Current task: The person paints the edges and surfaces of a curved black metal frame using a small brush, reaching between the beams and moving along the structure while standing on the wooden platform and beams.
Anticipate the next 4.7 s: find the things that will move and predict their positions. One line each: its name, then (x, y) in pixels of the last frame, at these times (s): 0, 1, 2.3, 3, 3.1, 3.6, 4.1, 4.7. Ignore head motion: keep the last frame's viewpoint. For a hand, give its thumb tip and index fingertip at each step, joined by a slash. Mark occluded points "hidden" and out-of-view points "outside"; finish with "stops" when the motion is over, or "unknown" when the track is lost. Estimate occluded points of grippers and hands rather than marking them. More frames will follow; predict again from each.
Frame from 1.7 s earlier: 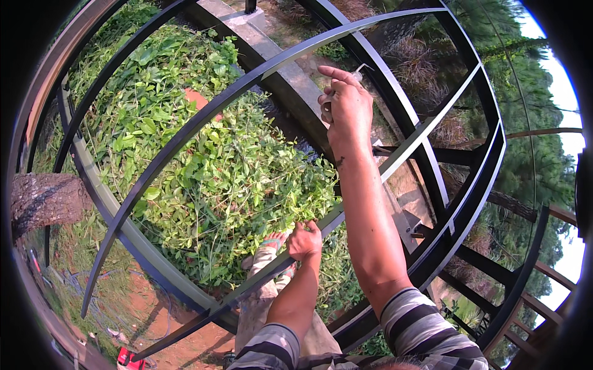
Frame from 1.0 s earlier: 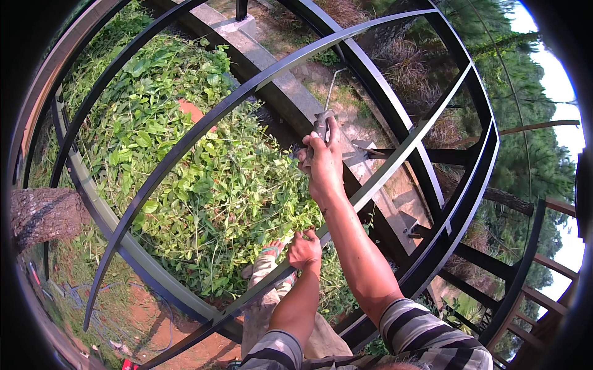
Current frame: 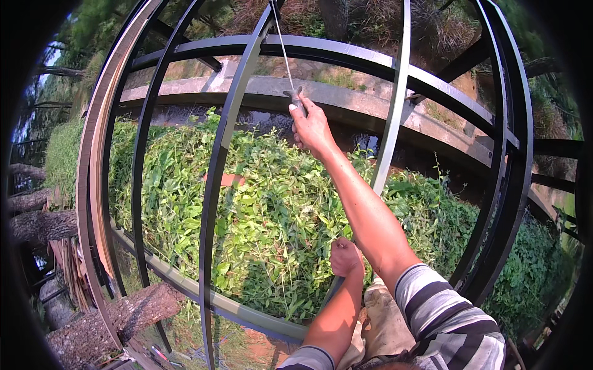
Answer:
long-handled mini paint roller: (289, 72) (293, 77) (287, 53) (286, 153) (296, 120) (297, 113) (301, 110) (285, 115)
right hand: (293, 117)/(299, 105) (296, 120)/(303, 106) (288, 72)/(281, 83) (303, 212)/(307, 190) (306, 175)/(311, 155) (314, 175)/(318, 156) (317, 166)/(320, 149) (299, 162)/(306, 139)

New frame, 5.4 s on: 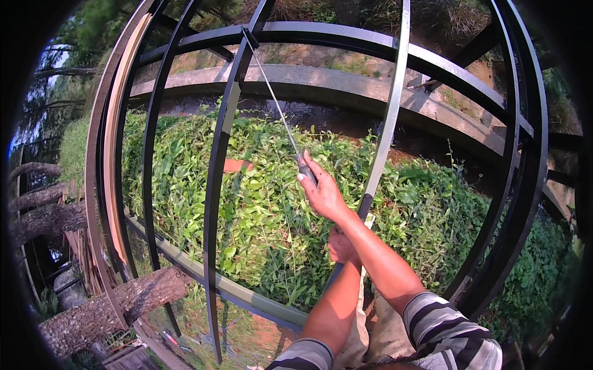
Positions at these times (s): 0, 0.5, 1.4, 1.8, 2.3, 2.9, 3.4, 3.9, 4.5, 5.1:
long-handled mini paint roller: (282, 116) (288, 167) (277, 195) (283, 175) (279, 160) (207, 172) (185, 303) (194, 349) (266, 329) (219, 329)
left hand: (341, 225)/(344, 231) (349, 217)/(343, 223) (376, 324)/(367, 309) (373, 321)/(366, 308) (372, 316)/(367, 304) (361, 306)/(359, 298) (334, 333)/(332, 328) (345, 340)/(344, 335) (274, 343)/(285, 337) (222, 348)/(226, 356)
right hand: (302, 179)/(307, 154) (318, 226)/(318, 200) (304, 245)/(307, 220) (299, 229)/(304, 207) (291, 185)/(281, 183) (212, 171)/(205, 179) (187, 313)/(186, 313) (196, 359)/(196, 360) (274, 353)/(281, 352) (419, 267)/(424, 266)

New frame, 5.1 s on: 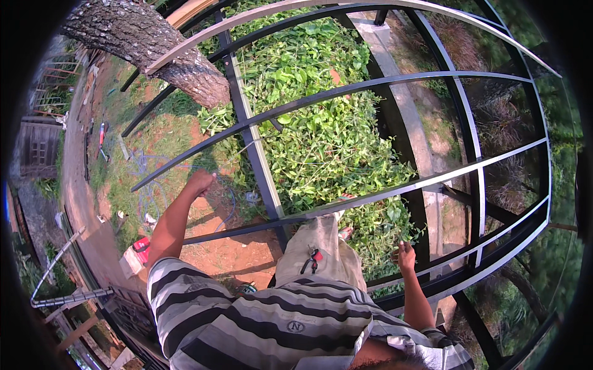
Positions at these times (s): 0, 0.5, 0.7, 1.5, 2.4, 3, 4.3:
long-handled mini paint roller: (233, 156) (246, 121) (284, 102) (415, 95) (444, 316) (268, 322) (240, 309)
left hand: (214, 174)/(207, 183) (213, 134)/(207, 140) (251, 110)/(243, 116) (404, 104)/(396, 104) (399, 313)/(404, 307) (376, 271)/(379, 266) (395, 286)/(394, 280)
right hand: (399, 241)/(397, 246) (390, 266)/(386, 268) (392, 267)/(386, 269) (368, 302)/(360, 303) (409, 309)/(411, 298) (272, 306)/(267, 299) (249, 301)/(252, 297)

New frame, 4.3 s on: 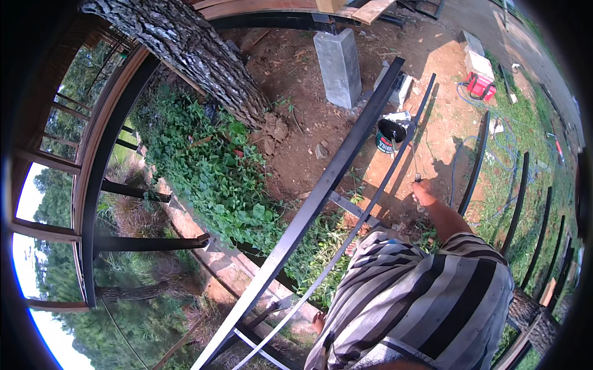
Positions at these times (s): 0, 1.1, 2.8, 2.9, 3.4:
long-handled mini paint roller: (414, 162) (402, 144) stops
left hand: (313, 306)/(315, 305) (315, 328)/(315, 326) (315, 318)/(316, 316) (315, 317)/(316, 314) (320, 315)/(320, 309)
right hand: (414, 183)/(415, 190) (408, 145)/(412, 145) (408, 149)/(413, 146) (410, 152)/(414, 149) (412, 141)/(413, 140)

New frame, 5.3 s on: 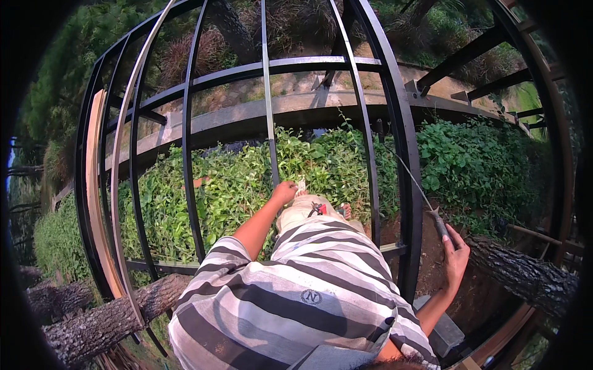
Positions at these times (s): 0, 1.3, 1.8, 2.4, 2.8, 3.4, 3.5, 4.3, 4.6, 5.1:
long-handled mini paint roller: (425, 199) (277, 156) (265, 78) (267, 108) (267, 175) (298, 174) (307, 170) (308, 138) (302, 140) (303, 108)
left hand: (299, 187)/(297, 187) (274, 176)/(285, 179) (261, 84)/(271, 91) (265, 125)/(276, 132) (264, 204)/(276, 208) (304, 205)/(309, 209) (319, 202)/(320, 202) (319, 225)/(313, 222) (316, 224)/(310, 222) (314, 225)/(309, 223)
right hand: (445, 236)/(447, 226) (391, 208)/(393, 199) (390, 248)/(392, 246) (382, 242)/(383, 240) (380, 219)/(381, 216) (314, 197)/(312, 202) (316, 197)/(319, 192) (328, 166)/(326, 160) (324, 169)/(323, 164) (316, 133)/(316, 129)

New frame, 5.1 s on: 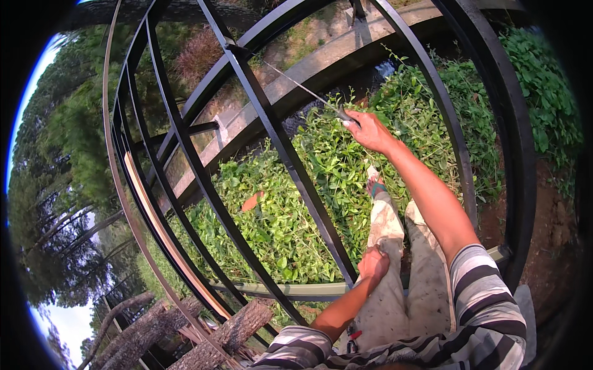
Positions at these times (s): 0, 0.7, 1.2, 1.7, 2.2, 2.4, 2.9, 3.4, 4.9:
long-handled mini paint roller: (306, 90) (298, 96) (305, 104) (329, 168) (278, 198) (287, 209) (330, 238) (294, 190) (279, 171)
left hand: (383, 253)/(378, 248) (385, 254)/(379, 250) (384, 250)/(378, 245) (369, 242)/(371, 235) (304, 256)/(299, 255) (314, 277)/(305, 276) (340, 300)/(341, 299) (315, 246)/(323, 247) (296, 216)/(304, 223)
right hand: (346, 124)/(346, 113) (339, 127)/(337, 117) (350, 149)/(352, 134) (371, 245)/(372, 219) (364, 249)/(367, 222) (409, 229)/(412, 203) (418, 217)/(424, 200) (419, 221)/(425, 206) (416, 234)/(423, 220)

